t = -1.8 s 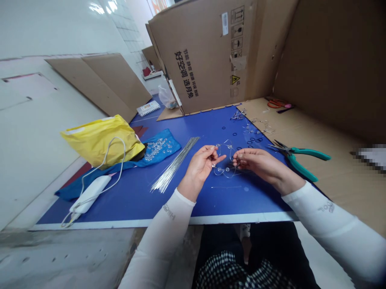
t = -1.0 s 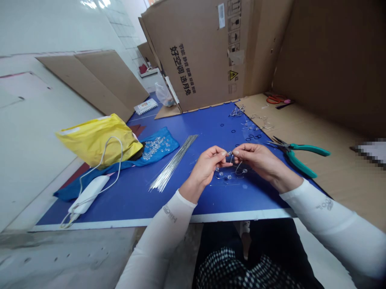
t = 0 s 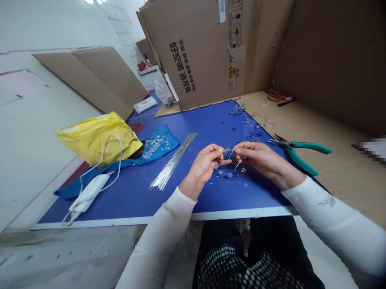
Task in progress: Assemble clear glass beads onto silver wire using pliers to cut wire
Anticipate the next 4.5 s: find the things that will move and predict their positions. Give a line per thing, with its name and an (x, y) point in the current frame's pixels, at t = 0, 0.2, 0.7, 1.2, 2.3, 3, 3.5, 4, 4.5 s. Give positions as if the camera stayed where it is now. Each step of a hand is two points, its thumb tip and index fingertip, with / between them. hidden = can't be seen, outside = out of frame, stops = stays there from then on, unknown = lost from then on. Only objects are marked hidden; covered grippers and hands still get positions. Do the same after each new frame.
silver wire loop with clear beads: (229, 164) (229, 164) (223, 156) (224, 155) (227, 157) stops
left hand: (224, 150)/(222, 152) (224, 149)/(221, 152) (214, 143)/(213, 146) (215, 143)/(214, 146) (214, 143)/(215, 145) (217, 144)/(218, 146) (228, 154)/(221, 140) (222, 145)/(223, 141) (228, 148)/(224, 141)
right hand: (234, 151)/(235, 153) (234, 151)/(234, 153) (230, 154)/(235, 137) (233, 154)/(234, 138) (239, 144)/(235, 140) (238, 145)/(234, 144) (239, 143)/(236, 141) stops

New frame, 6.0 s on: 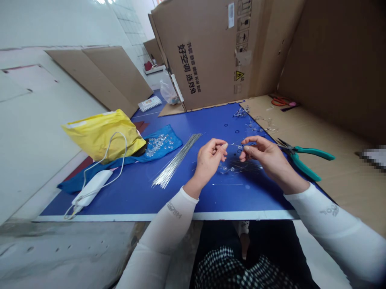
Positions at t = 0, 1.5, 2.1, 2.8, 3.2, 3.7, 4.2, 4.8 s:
left hand: (227, 145)/(227, 145) (233, 148)/(231, 146) (232, 147)/(231, 145) (236, 154)/(233, 145) (233, 151)/(233, 145) (217, 144)/(219, 140) stops
right hand: (242, 147)/(244, 144) (243, 143)/(245, 147) (243, 142)/(245, 147) (245, 143)/(247, 147) (245, 143)/(246, 147) (242, 148)/(238, 151) stops

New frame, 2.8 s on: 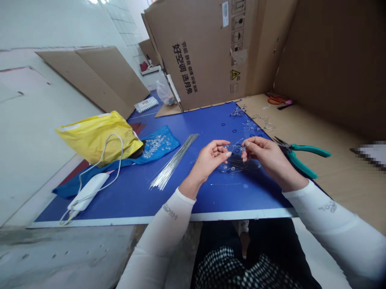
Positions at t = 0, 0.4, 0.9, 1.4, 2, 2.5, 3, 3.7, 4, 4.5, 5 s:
silver wire loop with clear beads: (233, 158) (234, 158) (226, 156) (226, 155) (226, 156) (226, 156) (226, 156) (226, 156) (226, 156) (227, 157) (228, 159)
left hand: (233, 153)/(230, 144) (230, 151)/(230, 145) (214, 144)/(215, 140) (211, 143)/(213, 139) (213, 145)/(214, 140) (214, 145)/(216, 140) (214, 145)/(216, 140) (214, 145)/(215, 140) (214, 144)/(216, 140) (215, 142)/(217, 141) (221, 144)/(217, 145)
right hand: (241, 142)/(244, 146) (241, 142)/(243, 146) (239, 147)/(235, 151) (237, 149)/(236, 152) (237, 151)/(237, 152) (237, 152)/(236, 154) (237, 152)/(236, 154) (232, 158)/(235, 155) (236, 149)/(235, 155) stops

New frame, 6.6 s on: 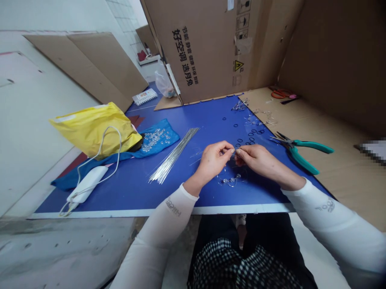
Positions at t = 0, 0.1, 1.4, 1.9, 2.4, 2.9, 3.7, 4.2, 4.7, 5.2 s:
left hand: (233, 150)/(235, 152) (233, 150)/(234, 153) (230, 145)/(232, 149) (225, 145)/(228, 146) (227, 145)/(230, 144) (229, 147)/(231, 144) stops
right hand: (236, 151)/(238, 162) (237, 151)/(239, 163) (234, 149)/(237, 160) (236, 146)/(235, 155) (238, 144)/(237, 152) (239, 143)/(239, 151) (241, 145)/(242, 148) stops

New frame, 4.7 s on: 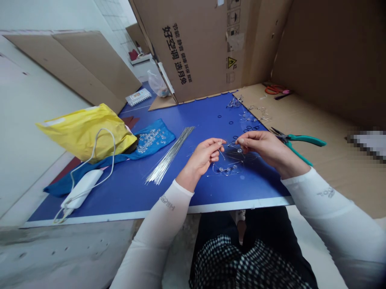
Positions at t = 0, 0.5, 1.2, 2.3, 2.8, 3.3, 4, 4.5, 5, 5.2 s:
silver wire loop with clear beads: (226, 158) (226, 159) (227, 158) (228, 159) (229, 159) (231, 165) (231, 161) (227, 158) stops
left hand: (224, 143)/(227, 143) (223, 143)/(227, 144) (224, 144)/(227, 143) (224, 145)/(227, 141) (227, 145)/(228, 139) (238, 158)/(235, 157) (234, 148)/(232, 152) (229, 143)/(226, 149) (229, 144)/(229, 146) (229, 144)/(229, 145)
right hand: (237, 141)/(239, 145) (237, 141)/(238, 145) (238, 141)/(238, 145) (237, 142)/(238, 146) (237, 142)/(239, 146) (234, 147)/(236, 150) (236, 140)/(237, 147) (234, 146)/(232, 147) stops

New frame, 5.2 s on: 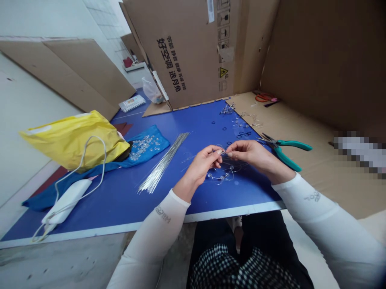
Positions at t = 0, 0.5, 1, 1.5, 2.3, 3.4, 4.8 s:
silver wire loop with clear beads: (222, 165) (222, 165) (222, 165) (222, 165) (222, 165) (220, 163) (215, 161)
left hand: (222, 151)/(222, 152) (225, 151)/(223, 153) (224, 152)/(223, 152) (223, 153)/(222, 152) (222, 152)/(221, 153) (216, 148)/(217, 147) (213, 145)/(212, 147)

